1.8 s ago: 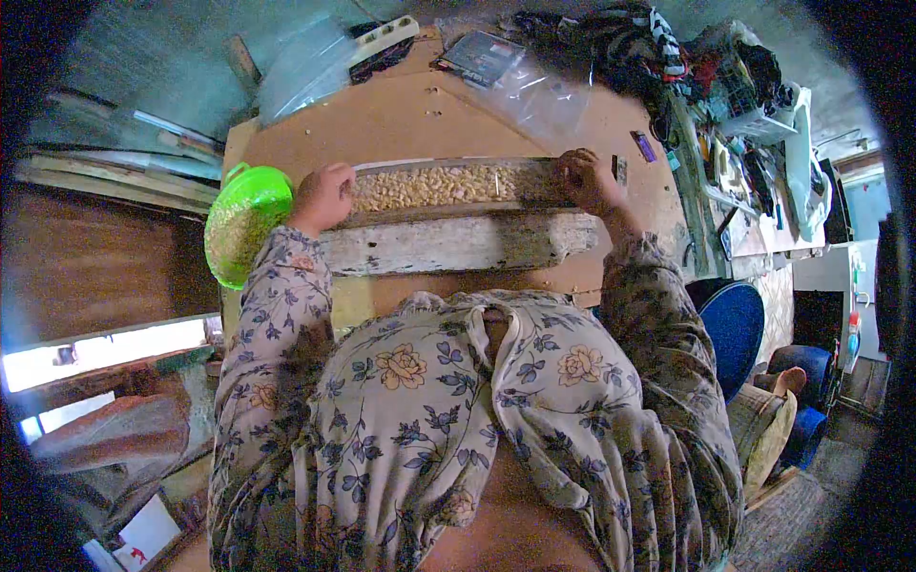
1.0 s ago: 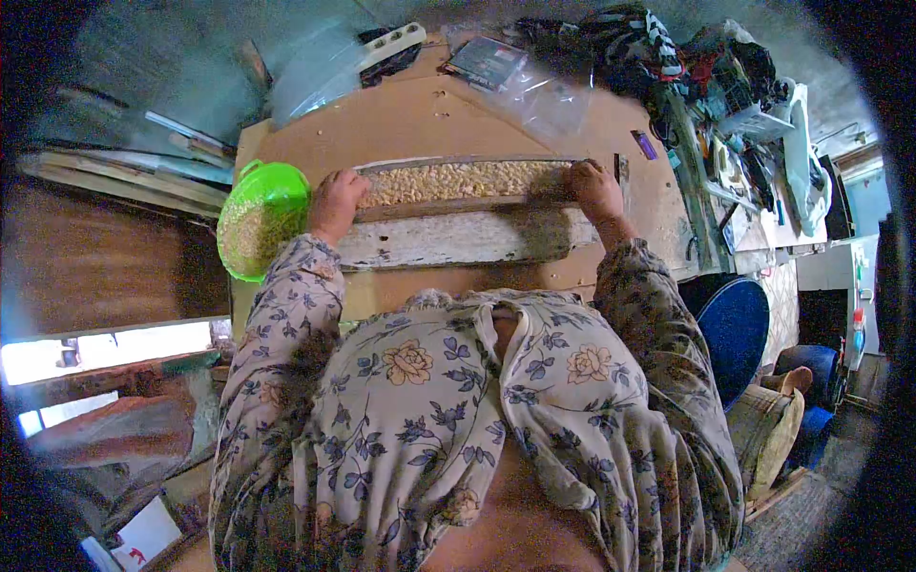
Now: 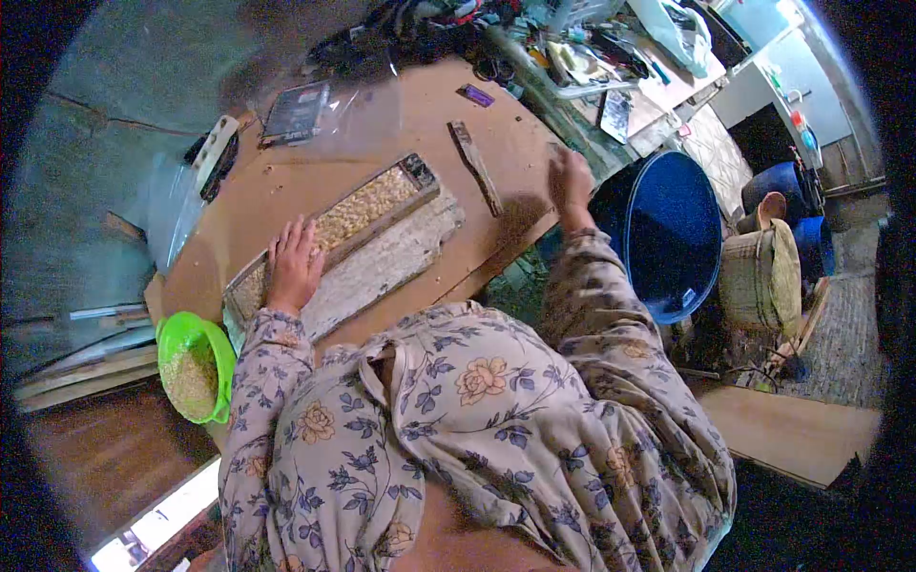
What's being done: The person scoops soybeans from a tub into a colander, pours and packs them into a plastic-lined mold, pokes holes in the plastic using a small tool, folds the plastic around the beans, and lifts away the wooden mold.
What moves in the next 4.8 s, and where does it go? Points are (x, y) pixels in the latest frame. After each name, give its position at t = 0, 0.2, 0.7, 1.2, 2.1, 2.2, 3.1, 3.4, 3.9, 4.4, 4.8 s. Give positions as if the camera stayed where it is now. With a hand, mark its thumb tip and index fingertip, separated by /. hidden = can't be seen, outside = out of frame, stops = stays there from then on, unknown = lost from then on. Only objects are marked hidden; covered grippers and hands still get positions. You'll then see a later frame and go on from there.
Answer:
small thin poking tool: hidden (573, 164) (558, 157) (342, 215) (300, 240) (290, 248) (258, 272) (266, 271) (361, 156) (433, 162) (429, 166)
left hand: (319, 253)/(310, 221) (312, 257)/(302, 226) (312, 259)/(309, 230) (314, 283)/(300, 244) (286, 311)/(258, 280) (285, 310)/(255, 282) (283, 310)/(254, 291) (280, 309)/(246, 293) (278, 303)/(243, 283) (352, 236)/(333, 198) (354, 235)/(333, 197)
right hand: (545, 163)/(552, 152) (565, 171)/(577, 167) (560, 167)/(556, 165) (358, 217)/(350, 209) (313, 241)/(310, 233) (302, 248)/(297, 239) (272, 270)/(263, 264) (271, 266)/(272, 251) (368, 161)/(367, 158) (448, 165)/(443, 160) (443, 169)/(438, 166)

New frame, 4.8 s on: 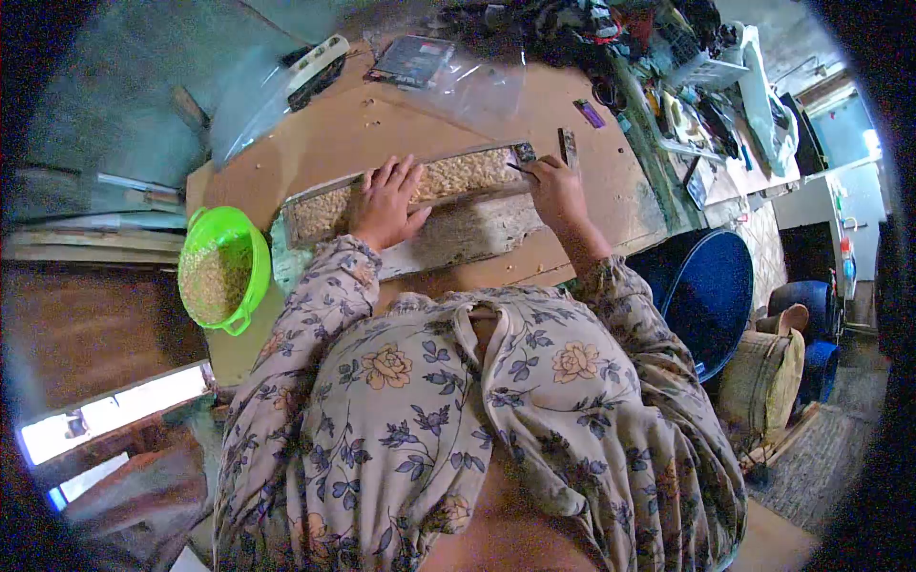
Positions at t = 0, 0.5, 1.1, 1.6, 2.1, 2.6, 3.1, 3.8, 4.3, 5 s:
rectangular wooden mold: (415, 186) (415, 186) (415, 186) (415, 186) (415, 186) (409, 175) (412, 197) (410, 204) (410, 191) (436, 228)
small thin poking tool: (520, 169) (485, 176) (597, 166) (638, 231) hidden hidden hidden hidden hidden hidden
plastic-wrapped soybean pack: (428, 179) (428, 179) (428, 179) (428, 179) (428, 179) (408, 170) (411, 194) (406, 198) (404, 187) (417, 175)
left hand: (424, 207)/(417, 163) (424, 207)/(418, 163) (439, 218)/(436, 169) (481, 213)/(480, 159) (340, 222)/(324, 188) (325, 236)/(287, 200) (321, 251)/(283, 210) (314, 255)/(278, 215) (319, 247)/(280, 213) (343, 291)/(300, 256)
right hand: (532, 176)/(527, 171) (502, 179)/(495, 174) (596, 182)/(600, 175) (628, 227)/(634, 229) (600, 195)/(615, 190) (512, 181)/(528, 131) (525, 192)/(540, 146) (521, 194)/(536, 148) (518, 193)/(537, 145) (550, 228)/(578, 187)

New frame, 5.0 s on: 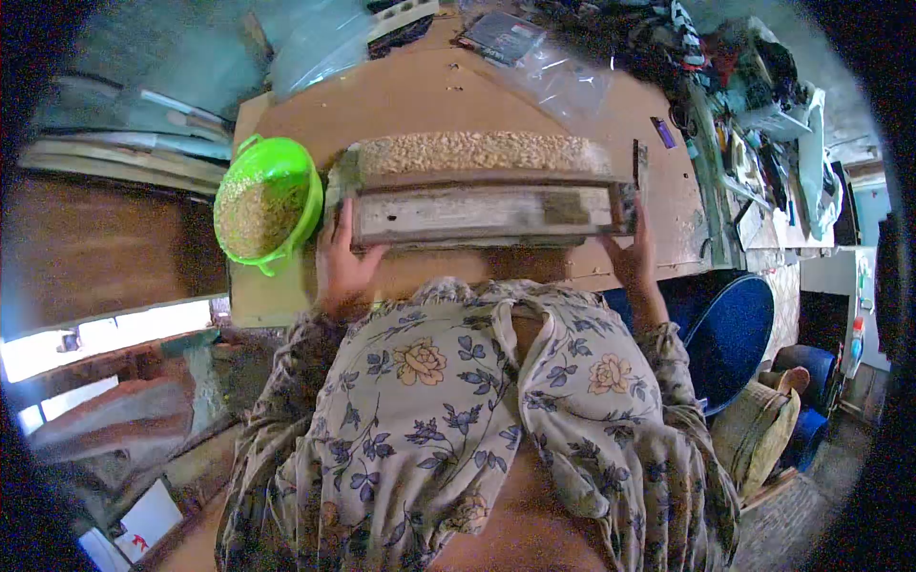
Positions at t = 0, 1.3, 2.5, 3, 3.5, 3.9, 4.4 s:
clear plastic sheet: hidden (561, 86) (488, 51) (467, 39) (505, 102) (486, 171) (484, 195)
left hand: (382, 243)/(349, 194) (451, 214)/(437, 155) outside (365, 50)/(362, 50) (351, 102)/(336, 108) (381, 149)/(368, 147) (358, 172)/(352, 148)
right hand: (603, 230)/(637, 194) (588, 115)/(592, 96) outside (662, 55)/(656, 46) (677, 145)/(673, 137) (602, 152)/(600, 142) (625, 185)/(618, 156)

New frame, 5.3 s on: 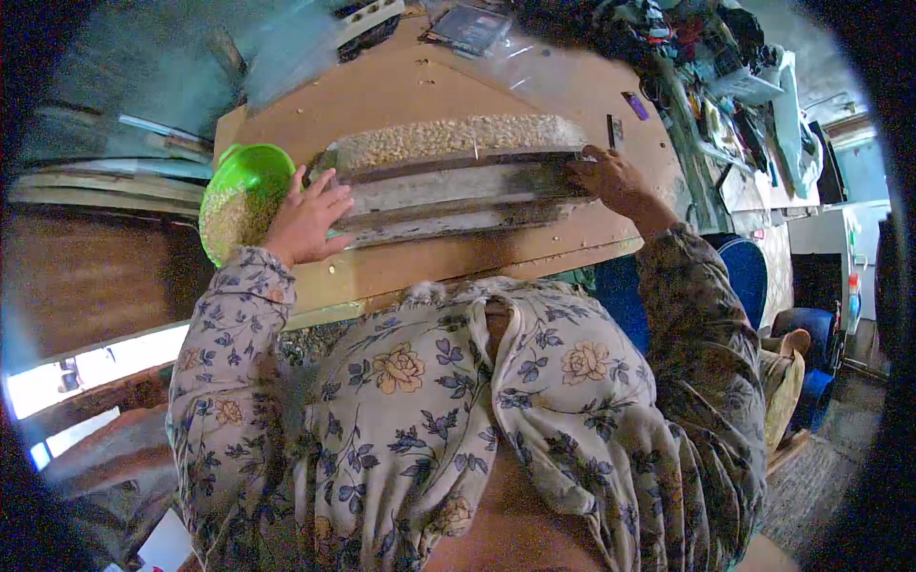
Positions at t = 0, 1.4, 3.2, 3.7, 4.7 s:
green plastic colander: (245, 203) (245, 203) (250, 179) (536, 177) (637, 260)
flat wooden stick: (617, 143) (616, 157) (415, 83) stops
clear plastic sheet: (461, 190) (471, 182) (349, 110) stops
left hand: (348, 238)/(348, 200) (466, 221)/(468, 188) (263, 235)/(261, 234) (465, 197)/(472, 197) (618, 164)/(617, 154)
right hand: (588, 179)/(577, 167) (615, 184)/(626, 179) (571, 206)/(576, 165) (565, 230)/(589, 206) (628, 264)/(659, 269)

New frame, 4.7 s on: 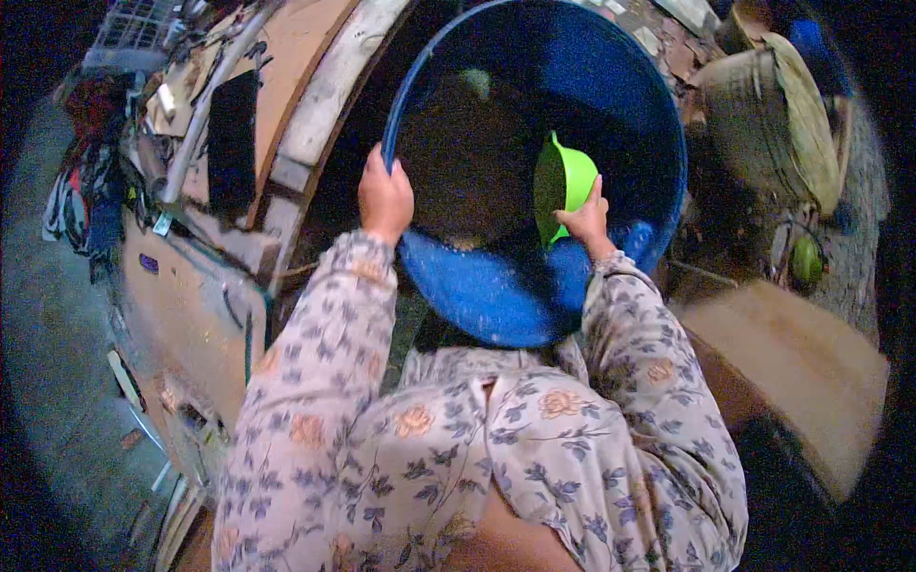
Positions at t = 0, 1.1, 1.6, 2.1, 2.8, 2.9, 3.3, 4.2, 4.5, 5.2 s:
green plastic colander: (564, 189) (446, 180) (544, 159) (591, 171) (570, 187) (569, 195) (644, 237) (380, 216) (346, 247) (296, 281)
left hand: (396, 160)/(380, 143) (391, 164)/(377, 142) (506, 213)/(491, 198) (532, 255)/(534, 232) (521, 289)/(521, 263) (517, 313)/(510, 294) (624, 485)/(583, 423) (396, 342)/(330, 287) (361, 373)/(292, 302) (266, 401)/(283, 363)
right hand: (557, 213)/(602, 175) (496, 178)/(489, 181) (577, 220)/(592, 178) (691, 167)/(646, 147) (676, 144)/(630, 133) (702, 174)/(643, 126) (800, 234)/(674, 14) (440, 158)/(345, 62) (391, 217)/(324, 85) (293, 265)/(260, 140)

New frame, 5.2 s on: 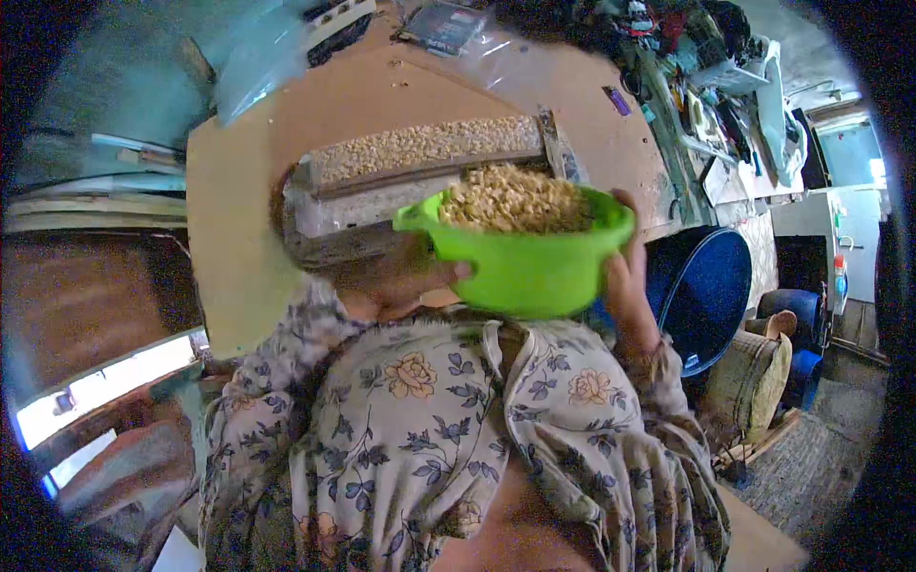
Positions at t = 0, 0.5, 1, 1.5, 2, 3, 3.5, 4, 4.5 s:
green plastic colander: (524, 246) (451, 258) (384, 266) (370, 269) (368, 268) (522, 235) (545, 213) (420, 141) (361, 153)
left hand: (464, 266)/(469, 262) (398, 291)/(401, 255) (330, 292)/(346, 264) (311, 289)/(327, 269) (316, 300)/(326, 270) (479, 248)/(486, 243) (424, 207)/(446, 196) (366, 181)/(376, 165) (342, 187)/(321, 169)
right hand: (602, 261)/(615, 201) (528, 249)/(547, 186) (461, 252)/(482, 187) (428, 253)/(457, 184) (434, 254)/(460, 186) (601, 228)/(604, 182) (626, 267)/(640, 178) (475, 122)/(463, 105) (347, 163)/(341, 188)

